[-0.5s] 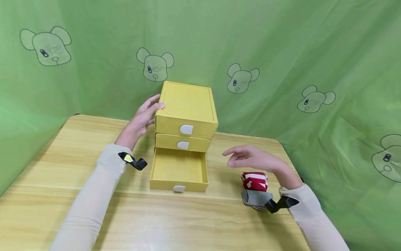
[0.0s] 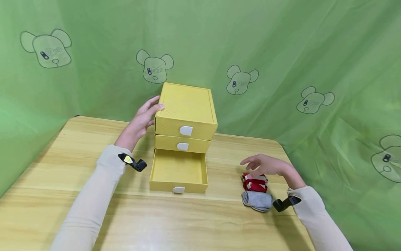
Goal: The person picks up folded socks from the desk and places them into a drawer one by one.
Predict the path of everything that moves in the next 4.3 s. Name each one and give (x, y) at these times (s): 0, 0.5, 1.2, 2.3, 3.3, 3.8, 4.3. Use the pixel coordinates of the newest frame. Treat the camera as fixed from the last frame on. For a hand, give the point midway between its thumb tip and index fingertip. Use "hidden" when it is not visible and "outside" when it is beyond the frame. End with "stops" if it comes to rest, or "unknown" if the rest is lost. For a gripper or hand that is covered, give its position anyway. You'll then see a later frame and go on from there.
red and white striped folded socks: (255, 183) (255, 183) (254, 180) (232, 157) (179, 161) (171, 163) (168, 168)
right hand: (253, 170) (257, 177) (258, 178) (236, 152) (185, 156) (177, 160) (174, 163)

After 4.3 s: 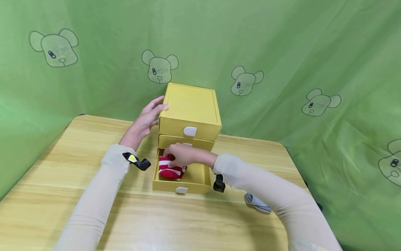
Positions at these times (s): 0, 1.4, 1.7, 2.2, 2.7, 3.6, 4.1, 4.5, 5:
gray folded socks: (258, 202) (258, 202) (258, 202) (258, 202) (261, 202) (254, 192) (249, 178) (243, 164) (227, 157)
right hand: (178, 164) (189, 158) (214, 160) (252, 178) (264, 193) (260, 190) (255, 176) (248, 163) (233, 156)

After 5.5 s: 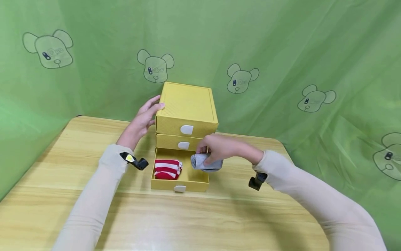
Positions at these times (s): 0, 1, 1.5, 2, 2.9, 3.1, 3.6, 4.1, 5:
gray folded socks: (207, 162) (195, 169) stops
right hand: (212, 161) (200, 167) (200, 167) (199, 168) (195, 162) (189, 164) (188, 199) (192, 200) (192, 189)

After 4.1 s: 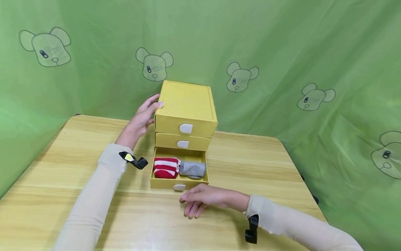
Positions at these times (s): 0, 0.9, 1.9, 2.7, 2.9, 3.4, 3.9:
yellow drawer with white handle: (179, 172) (180, 171) (179, 166) (179, 159) (180, 157) (179, 155) (180, 153)
red and white striped folded socks: (167, 168) (167, 167) (166, 157) (166, 151) (165, 149) hidden hidden
gray folded socks: (192, 169) (193, 168) (191, 159) (191, 153) (191, 152) hidden hidden
right hand: (191, 199) (192, 188) (191, 177) (192, 165) (192, 162) (191, 159) (191, 158)

